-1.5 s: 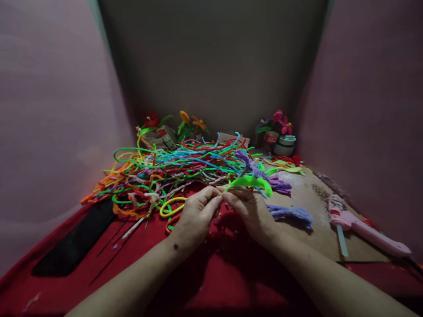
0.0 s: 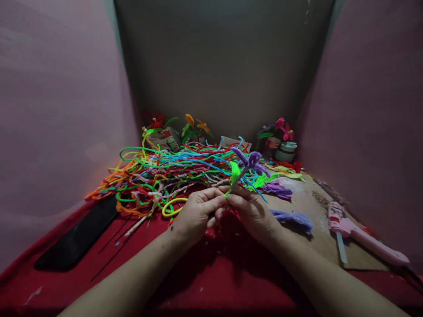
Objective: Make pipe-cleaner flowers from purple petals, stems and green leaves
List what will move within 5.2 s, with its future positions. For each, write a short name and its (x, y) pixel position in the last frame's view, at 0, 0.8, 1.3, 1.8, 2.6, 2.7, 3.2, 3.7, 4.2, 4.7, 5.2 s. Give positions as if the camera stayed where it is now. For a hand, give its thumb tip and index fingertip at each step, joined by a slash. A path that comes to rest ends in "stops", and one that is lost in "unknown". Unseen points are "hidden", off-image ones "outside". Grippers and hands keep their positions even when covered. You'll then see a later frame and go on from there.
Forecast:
left hand: (228, 196)/(228, 203) (227, 197)/(227, 205) (229, 201)/(227, 207) (225, 201)/(224, 212) (228, 206)/(229, 210) (228, 208)/(231, 210) (224, 203)/(225, 209) (229, 201)/(225, 209) (229, 201)/(225, 213) (227, 203)/(226, 211) (230, 200)/(227, 205)
right hand: (229, 197)/(222, 192) (231, 195)/(223, 193) (230, 200)/(226, 197) (227, 197)/(227, 199) (228, 204)/(223, 195) (228, 207)/(223, 197) (228, 197)/(223, 196) (230, 199)/(223, 197) (233, 198)/(227, 196) (232, 198)/(226, 200) (231, 200)/(225, 201)

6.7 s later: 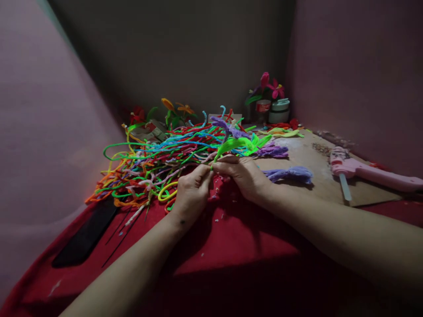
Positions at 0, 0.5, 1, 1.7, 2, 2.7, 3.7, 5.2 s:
left hand: (216, 175)/(216, 182) (215, 171)/(212, 178) (211, 173)/(212, 177) (217, 171)/(216, 181) (214, 168)/(213, 177) (213, 169)/(215, 176) (213, 171)/(214, 181) (210, 168)/(212, 177)
right hand: (213, 166)/(215, 168) (215, 165)/(213, 169) (215, 169)/(205, 165) (214, 165)/(212, 167) (213, 165)/(209, 171) (215, 167)/(215, 173) (211, 166)/(210, 177) (212, 166)/(203, 170)

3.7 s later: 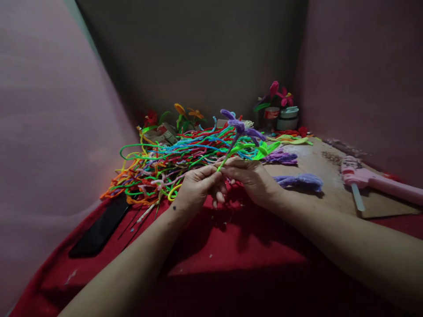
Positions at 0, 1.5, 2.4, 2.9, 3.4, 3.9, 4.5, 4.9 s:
left hand: (224, 173)/(224, 183) (222, 171)/(223, 180) (223, 173)/(224, 172) (218, 175)/(223, 179) (222, 169)/(221, 176) (225, 170)/(226, 180) (221, 171)/(220, 178) (226, 176)/(227, 180)
right hand: (223, 168)/(222, 179) (224, 168)/(214, 172) (226, 166)/(219, 164) (222, 168)/(218, 167) (222, 168)/(216, 167) (225, 166)/(219, 168) (223, 169)/(216, 171) (224, 167)/(220, 169)

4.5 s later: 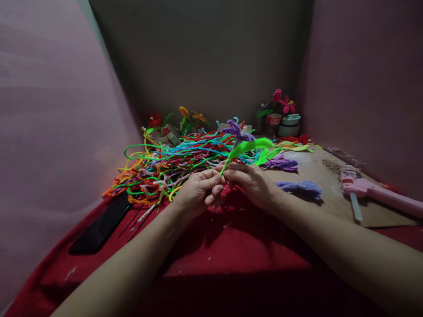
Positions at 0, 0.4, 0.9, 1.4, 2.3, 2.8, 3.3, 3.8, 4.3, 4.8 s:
purple pipe-cleaner flower with green leaf: (235, 148) (235, 149) (234, 148) (238, 150) (233, 149) (241, 149) (232, 149) (236, 147) (214, 161) (213, 160)
left hand: (223, 175)/(221, 183) (227, 180)/(228, 184) (224, 174)/(225, 181) (226, 175)/(225, 182) (225, 175)/(224, 181) (227, 178)/(226, 185) (223, 175)/(224, 183) (224, 173)/(226, 185) (227, 179)/(226, 177) (222, 179)/(222, 170)
right hand: (225, 174)/(218, 175) (226, 171)/(222, 173) (225, 173)/(217, 171) (227, 171)/(221, 174) (225, 174)/(218, 174) (226, 171)/(225, 176) (225, 172)/(219, 177) (226, 172)/(222, 177) (215, 189)/(213, 190) (211, 192)/(211, 199)

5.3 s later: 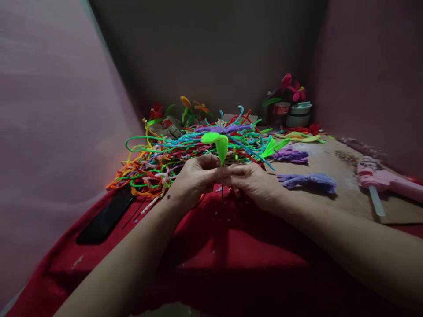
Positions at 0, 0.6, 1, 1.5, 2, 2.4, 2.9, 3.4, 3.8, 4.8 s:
purple pipe-cleaner flower with green leaf: (222, 148) (214, 152) (217, 148) (215, 153) (212, 150) (215, 155) (215, 155) (219, 158) (221, 170) (197, 179)
scissors with red and yellow handles: (176, 186) (176, 186) (176, 186) (176, 186) (176, 186) hidden hidden hidden (196, 186) hidden
small roll of floral tape: hidden hidden hidden hidden (233, 187) (232, 194) (236, 188) (242, 189) (241, 189) (238, 190)
left hand: (228, 168)/(220, 169) (224, 169)/(223, 177) (225, 169)/(223, 170) (221, 167)/(224, 168) (225, 168)/(221, 172) (219, 170)/(220, 173) (219, 168)/(226, 163) (224, 170)/(229, 168) (198, 181)/(194, 183) unknown
right hand: (216, 178)/(215, 183) (218, 187)/(209, 194) (219, 179)/(217, 192) (220, 183)/(210, 194) (220, 176)/(221, 195) (221, 182)/(223, 207) (225, 183)/(221, 193) (231, 185)/(227, 195) (232, 184)/(226, 194) (227, 186)/(223, 198)

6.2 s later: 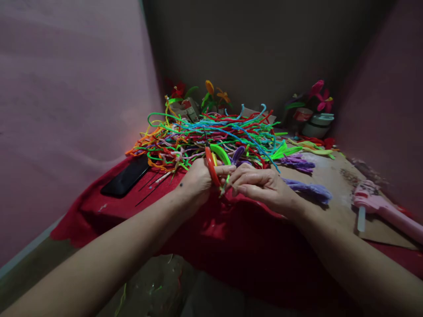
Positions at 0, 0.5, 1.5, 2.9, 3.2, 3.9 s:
purple pipe-cleaner flower with green leaf: (230, 165) (223, 168) (220, 172) (220, 172) (221, 167) (214, 162)
scissors with red and yellow handles: (211, 162) (213, 159) (213, 234) (213, 240) (181, 205) (184, 167)
left hand: (236, 167)/(224, 171) (229, 178)/(223, 174) (222, 268)/(226, 278) (220, 268)/(222, 285) (185, 219)/(176, 225) (213, 181)/(214, 188)
right hand: (239, 190)/(234, 200) (233, 194)/(237, 204) (235, 193)/(232, 202) (225, 183)/(220, 189) (232, 182)/(223, 187) (230, 166)/(224, 172)

